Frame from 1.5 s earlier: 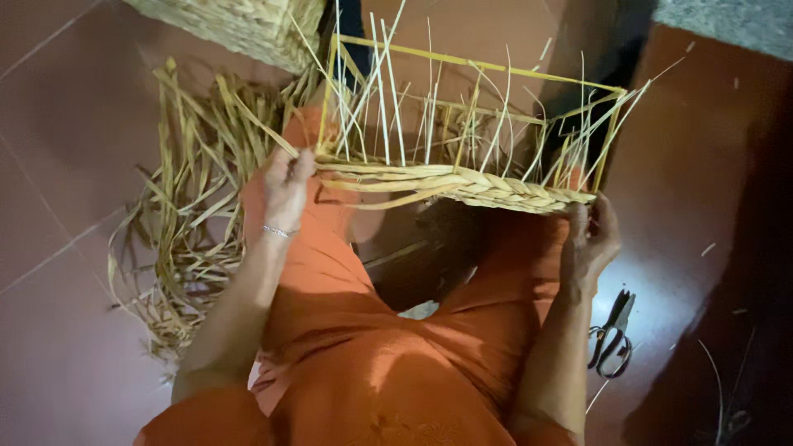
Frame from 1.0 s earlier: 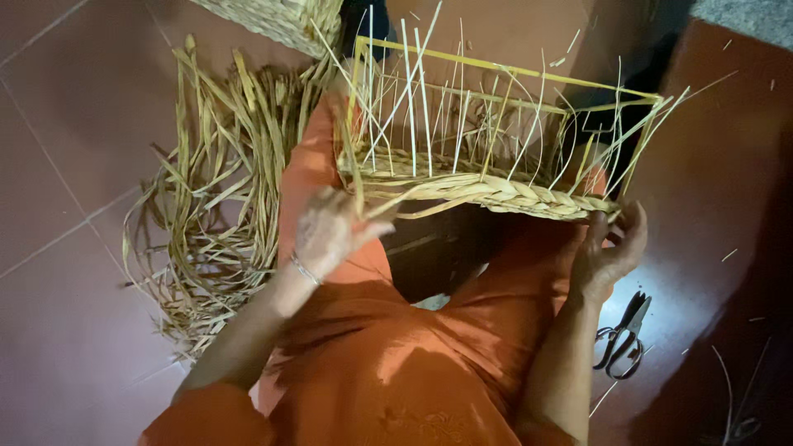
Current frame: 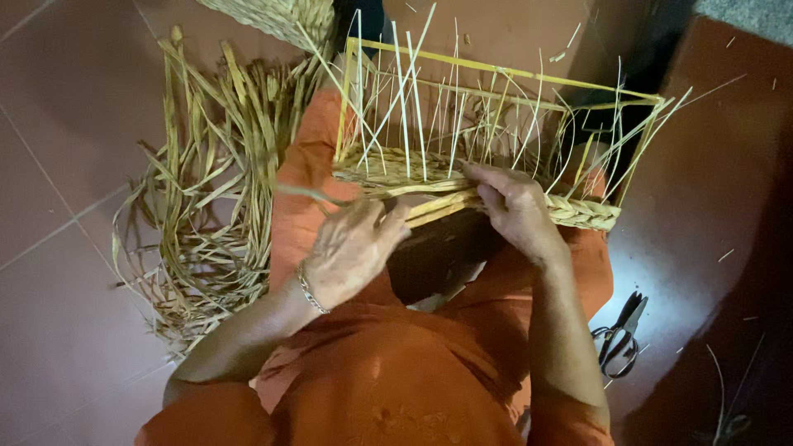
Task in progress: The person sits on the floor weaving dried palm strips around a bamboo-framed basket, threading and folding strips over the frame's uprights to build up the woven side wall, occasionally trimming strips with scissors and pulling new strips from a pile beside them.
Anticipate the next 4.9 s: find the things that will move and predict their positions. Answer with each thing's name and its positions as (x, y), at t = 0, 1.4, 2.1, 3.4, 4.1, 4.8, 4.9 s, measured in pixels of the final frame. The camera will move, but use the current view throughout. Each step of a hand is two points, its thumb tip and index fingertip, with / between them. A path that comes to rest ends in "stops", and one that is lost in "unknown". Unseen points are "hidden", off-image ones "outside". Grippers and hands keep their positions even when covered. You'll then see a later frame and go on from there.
left hand: (381, 228)/(397, 203) (420, 169)/(431, 181) (404, 188)/(414, 166) (402, 199)/(398, 196) (429, 159)/(428, 129) (428, 229)/(433, 196) (422, 204)/(426, 172)
right hand: (477, 187)/(467, 164) (462, 171)/(463, 158) (450, 170)/(456, 169) (453, 187)/(444, 168) (458, 179)/(454, 164) (448, 172)/(441, 171) (454, 176)/(441, 171)

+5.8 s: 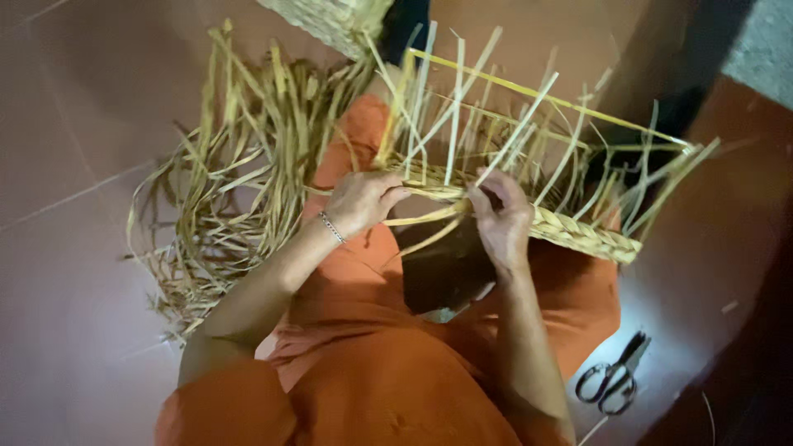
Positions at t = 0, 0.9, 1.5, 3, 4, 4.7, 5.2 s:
partly woven basket with yellow frame: (523, 159) (530, 159) (525, 152) (513, 178) stops
black scissors: (616, 374) (616, 374) (616, 374) (593, 380) (580, 422) (575, 431) (558, 359)
long dried palm strip: hidden hidden (337, 124) (396, 280) (402, 306) (414, 302) (415, 289)
left hand: (410, 193)/(395, 193) (324, 150)/(317, 141) (319, 171)/(331, 169) (538, 315)/(536, 310) (539, 326)/(539, 321) (542, 322)/(540, 321) (569, 329)/(562, 323)
right hand: (472, 190)/(482, 176) (489, 192)/(498, 186) (474, 198)/(478, 182) (578, 395)/(599, 397) (564, 406)/(560, 363) (530, 382)/(560, 355) (532, 349)/(549, 326)

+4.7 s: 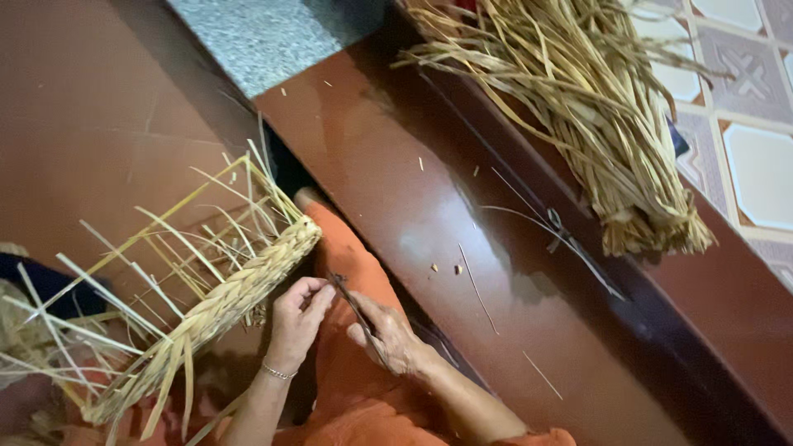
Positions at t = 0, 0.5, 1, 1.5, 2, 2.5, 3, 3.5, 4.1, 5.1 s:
black scissors: (362, 320) (361, 292) (378, 265) (430, 228) (407, 247) (383, 265) (293, 306) (429, 238) (457, 256) (433, 265)
long dried palm strip: (235, 403) (219, 396) (227, 387) (280, 313) (234, 344) (278, 395) (270, 414) (313, 373) (332, 352) outside
left hand: (328, 290)/(331, 290) (329, 275)/(327, 277) (336, 279)/(332, 253) (325, 340)/(306, 317) (35, 436)/(48, 402) (190, 344)/(212, 337) (239, 353)/(255, 364) (256, 352)/(205, 322) (358, 344)/(353, 347) outside
right hand: (348, 329)/(347, 291) (366, 304)/(356, 281) (358, 273)/(361, 250) (406, 222)/(418, 218) (396, 214)/(400, 194) (380, 271)/(361, 244) (292, 322)/(282, 302) (415, 247)/(425, 230) (451, 264)/(460, 244) (221, 324)/(214, 326)

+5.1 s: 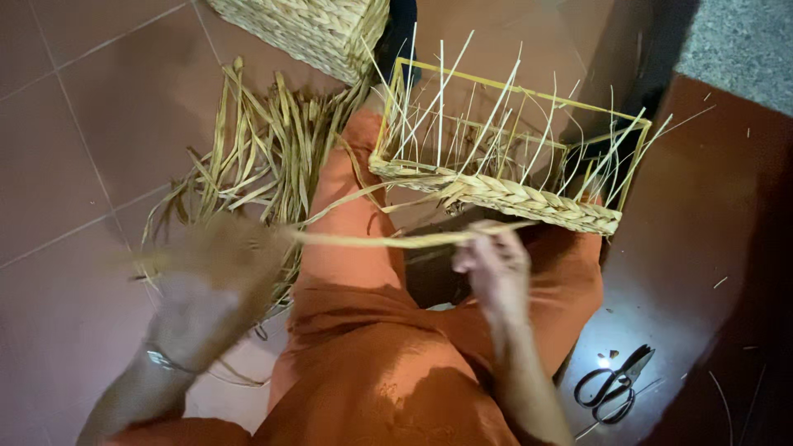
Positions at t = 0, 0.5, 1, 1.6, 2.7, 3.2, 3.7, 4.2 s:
long dried palm strip: (372, 242) (342, 211) (348, 173) (338, 157) (307, 146) hidden hidden hidden
left hand: (281, 252)/(286, 235) (433, 206)/(436, 197) (438, 179)/(435, 172) (450, 191)/(455, 184) (402, 158)/(389, 151) (433, 173)/(432, 174) (401, 159)/(420, 171) (402, 182)/(403, 155)
right hand: (479, 237)/(473, 231) (418, 222)/(416, 219) (465, 187)/(471, 177) (468, 186)/(477, 183) (444, 188)/(444, 176) (456, 182)/(454, 173) (452, 174)/(451, 162) (446, 179)/(443, 166)

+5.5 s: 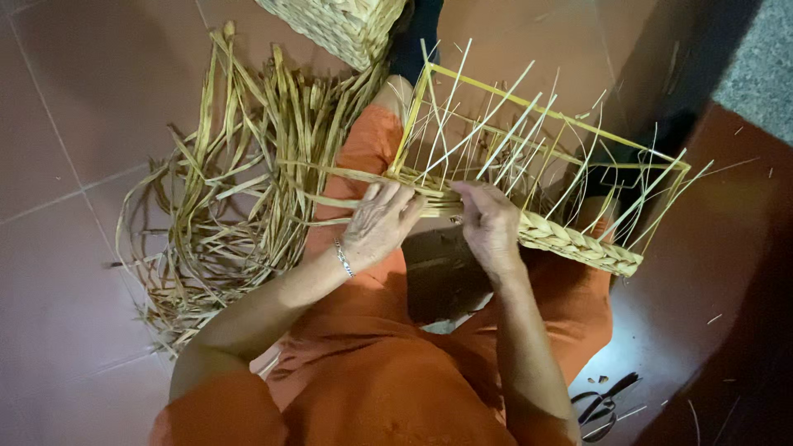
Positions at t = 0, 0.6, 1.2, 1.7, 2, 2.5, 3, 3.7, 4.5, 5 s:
left hand: (410, 214)/(420, 196) (443, 221)/(448, 208) (441, 167)/(442, 161) (424, 232)/(435, 214) (408, 191)/(410, 174) (409, 196)/(394, 197) (369, 186)/(368, 163) (381, 182)/(381, 167) (404, 163)/(400, 122) (431, 163)/(429, 156)
right hand: (465, 197)/(452, 186) (460, 196)/(460, 188) (462, 196)/(466, 186) (449, 187)/(448, 184) (445, 199)/(449, 188) (451, 179)/(456, 176) (449, 181)/(462, 167) (433, 194)/(432, 185) (445, 183)/(446, 178) (444, 182)/(441, 176)

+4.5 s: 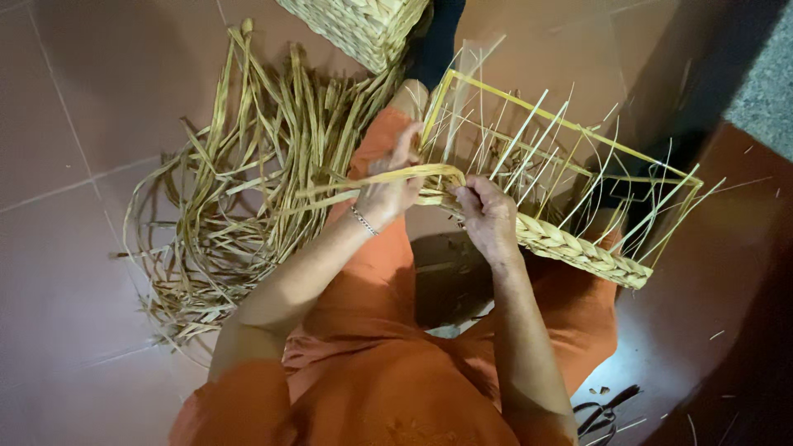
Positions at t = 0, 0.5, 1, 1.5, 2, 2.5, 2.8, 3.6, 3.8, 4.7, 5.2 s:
partly woven basket with yellow frame: (545, 183) (547, 181) (545, 182) (544, 180) (540, 177) (515, 172) (514, 170) (511, 172) (510, 173) (522, 177) (522, 177)
long dried palm strip: hidden hidden hidden hidden hidden hidden hidden (284, 126) (272, 124) (269, 183) (285, 223)
left hand: (418, 169)/(417, 128) (446, 171)/(445, 163) (422, 229)/(430, 195) (401, 193)/(397, 183) (382, 176)/(367, 172) (272, 148)/(268, 147) (317, 128)/(302, 125) (279, 133)/(279, 134) (262, 127)/(265, 134) (216, 145)/(218, 139) (394, 189)/(397, 178)
right hand: (458, 190)/(461, 186) (458, 189)/(456, 183) (448, 194)/(444, 184) (446, 185)/(450, 182) (450, 185)/(455, 174) (453, 174)/(457, 170) (456, 178)/(460, 172) (462, 181)/(468, 167) (472, 182)/(480, 172) (417, 155)/(413, 143) (419, 198)/(424, 187)

